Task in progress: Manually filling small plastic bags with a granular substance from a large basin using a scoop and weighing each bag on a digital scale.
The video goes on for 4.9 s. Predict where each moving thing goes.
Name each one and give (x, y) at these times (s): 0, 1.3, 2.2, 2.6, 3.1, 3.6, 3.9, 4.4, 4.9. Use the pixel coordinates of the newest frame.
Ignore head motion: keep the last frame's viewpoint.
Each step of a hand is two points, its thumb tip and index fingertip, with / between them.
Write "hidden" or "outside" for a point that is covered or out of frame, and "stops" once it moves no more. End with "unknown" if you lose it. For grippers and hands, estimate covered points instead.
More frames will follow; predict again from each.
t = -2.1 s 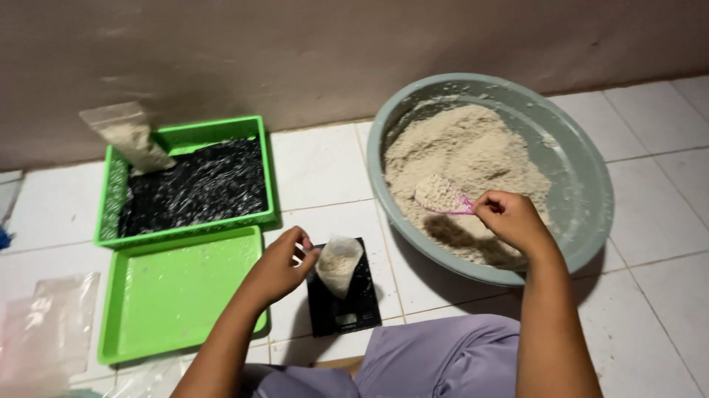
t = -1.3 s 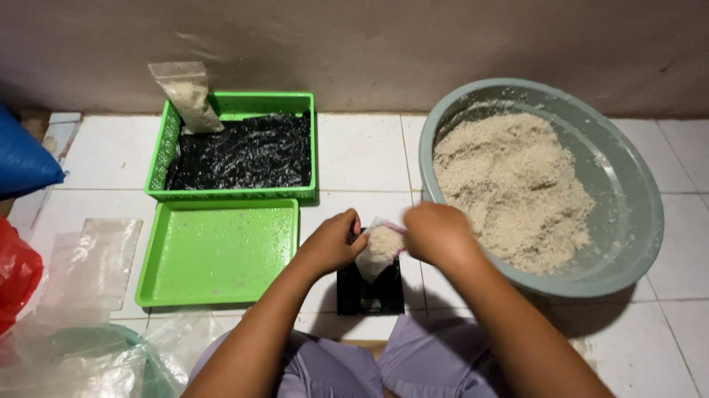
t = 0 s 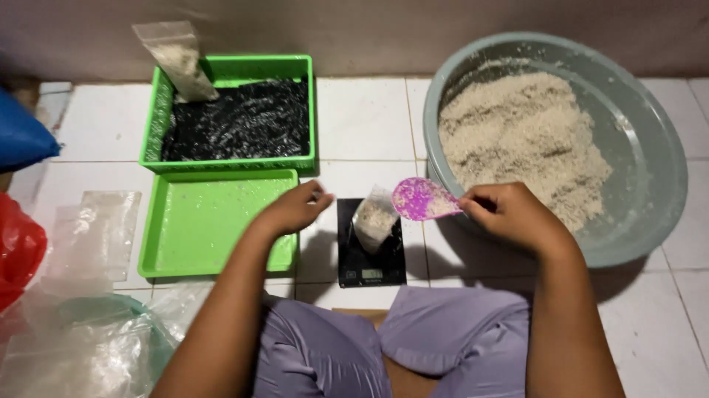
pink plastic scoop: (436, 202) (510, 156) (510, 173) (425, 201) (407, 205) (390, 208) (424, 203) (418, 210) (419, 208)
left hand: (334, 200)/(324, 205) (335, 215)/(327, 222) (350, 198)/(338, 206) (365, 209)/(354, 209) (364, 212)/(353, 214) (365, 208)/(354, 214) (332, 195)/(320, 214) (331, 215)/(314, 231) (332, 217)/(313, 231)
right hand: (467, 208)/(459, 208) (527, 175)/(521, 170) (534, 181)/(526, 183) (453, 205)/(454, 209) (402, 196)/(396, 211) (423, 209)/(422, 218) (454, 209)/(454, 209) (450, 213)/(448, 214) (449, 213)/(449, 215)

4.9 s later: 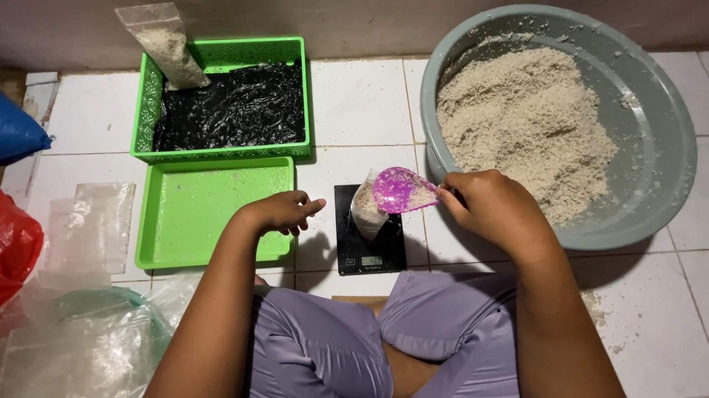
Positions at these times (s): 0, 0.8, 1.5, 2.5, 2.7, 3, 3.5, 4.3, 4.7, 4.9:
pink plastic scoop: (415, 192) (389, 191) (377, 198) (413, 189) (416, 187) (421, 184) (425, 173) (422, 177) (418, 179) (425, 173)
left hand: (328, 204)/(310, 219) (357, 198)/(349, 204) (359, 195)/(355, 202) (328, 172)/(324, 188) (327, 173)/(323, 188) (328, 172)/(326, 185) (349, 177)/(357, 161) (350, 194)/(368, 172) (348, 195)/(373, 177) (341, 189)/(364, 172)
right hand: (446, 197)/(446, 199) (417, 204)/(417, 217) (404, 206)/(404, 220) (442, 190)/(449, 194) (446, 188)/(450, 192) (451, 185)/(456, 190) (454, 177)/(455, 173) (448, 180)/(449, 176) (448, 181)/(448, 177) (454, 178)/(457, 176)

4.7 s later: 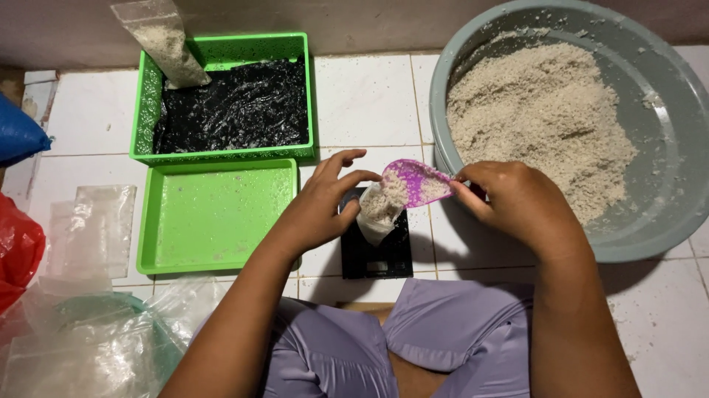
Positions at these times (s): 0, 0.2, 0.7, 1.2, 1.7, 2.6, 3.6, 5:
pink plastic scoop: (428, 186) (435, 180) (428, 183) (447, 175) (439, 180) (581, 145) (409, 206) (441, 181)
left hand: (353, 203)/(380, 185) (347, 197)/(370, 180) (358, 209)/(382, 193) (354, 184)/(345, 183) (352, 182)/(357, 164) (344, 184)/(345, 166) (362, 199)/(356, 205) (331, 173)/(332, 177)
right hand: (459, 189)/(460, 184) (466, 186)/(469, 184) (459, 188)/(460, 184) (481, 180)/(482, 179) (472, 187)/(472, 182) (595, 179)/(589, 163) (436, 222)/(437, 227) (483, 197)/(471, 187)

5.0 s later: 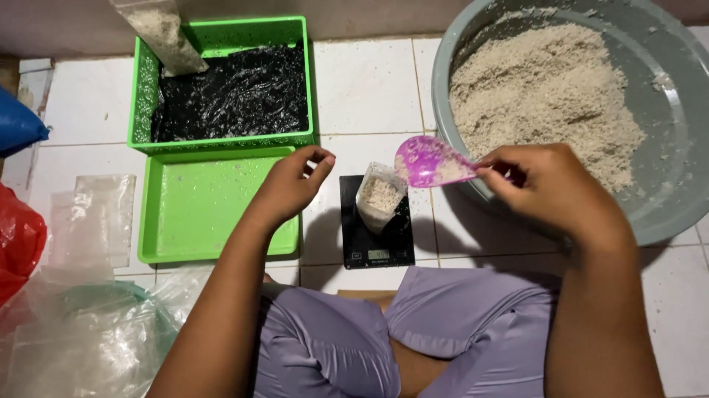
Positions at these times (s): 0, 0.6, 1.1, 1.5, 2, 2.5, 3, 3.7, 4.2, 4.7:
pink plastic scoop: (445, 167) (440, 170) (436, 175) (438, 168) (432, 171) (430, 173) (433, 168) (430, 170) (441, 164) (425, 169)
left hand: (332, 160)/(334, 164) (343, 184)/(362, 152) (349, 203)/(381, 179) (350, 179)/(349, 169) (341, 175)/(365, 162) (356, 196)/(376, 178) (366, 180)/(362, 178) (381, 188)/(378, 181) (375, 194)/(366, 191) (312, 144)/(314, 132)
right hand: (488, 183)/(476, 173) (478, 181)/(472, 177) (471, 182)/(471, 177) (475, 180)/(472, 171) (468, 182)/(464, 172) (467, 183)/(463, 174) (472, 179)/(468, 169) (470, 179)/(467, 174) (484, 173)/(482, 173) (462, 178)/(461, 172)

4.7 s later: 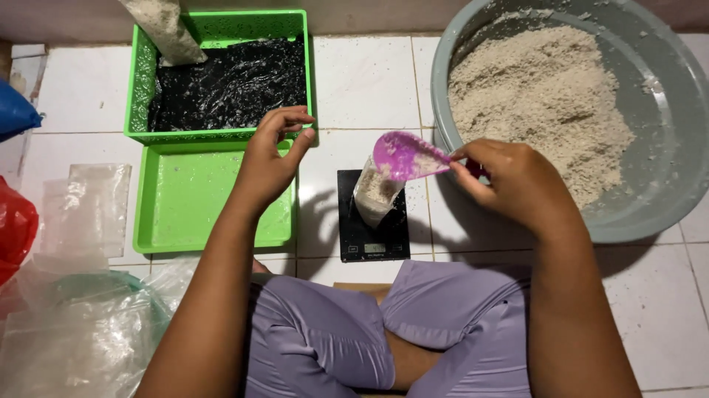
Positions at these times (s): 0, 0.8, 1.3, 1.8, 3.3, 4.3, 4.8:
pink plastic scoop: (422, 160) (418, 162) (427, 156) (427, 157) (422, 157) (528, 151) (511, 128)
left hand: (311, 134)/(314, 123) (366, 192)/(378, 173) (343, 158)/(339, 157) (326, 138)/(329, 143) (331, 140)/(334, 141) (332, 196)/(323, 185) (334, 196)/(325, 186)
right hand: (458, 170)/(457, 164) (449, 172)/(453, 166) (460, 165)/(462, 160) (460, 167)/(463, 160) (455, 165)/(458, 159) (545, 159)/(550, 168) (509, 135)/(516, 129)

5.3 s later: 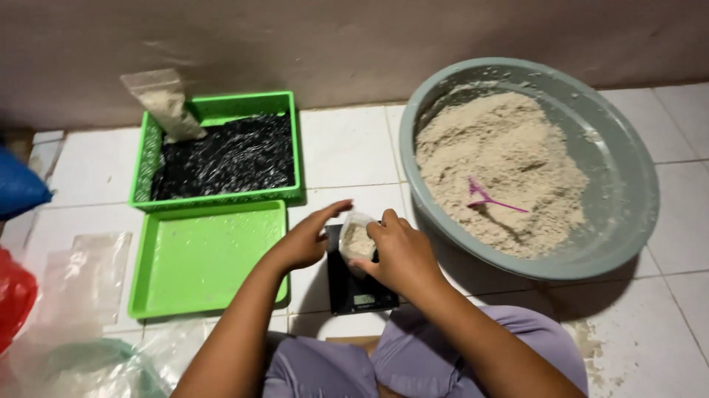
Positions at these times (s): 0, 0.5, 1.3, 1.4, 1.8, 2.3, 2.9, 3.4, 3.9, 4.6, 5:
small clear plastic bag of granules: (357, 243) (360, 239) (358, 249) (358, 248) (360, 249) (361, 246) (362, 248) (362, 249) (343, 233) (271, 269) (251, 270)
left hand: (328, 239)/(351, 199) (344, 259)/(349, 217) (346, 243)/(346, 233) (346, 243)/(346, 234) (345, 245)/(354, 231) (340, 243)/(344, 230) (345, 245)/(344, 235) (350, 244)/(356, 232) (318, 240)/(323, 224) (250, 267)/(243, 268) (230, 269)/(228, 267)
right hand: (360, 264)/(375, 240) (384, 253)/(381, 239) (369, 248)/(366, 230) (370, 246)/(368, 234) (373, 244)/(367, 239) (387, 242)/(381, 236) (382, 245)/(379, 236) (371, 239)/(368, 238) (399, 209)/(405, 191) (314, 269)/(306, 242) (259, 261)/(253, 260)

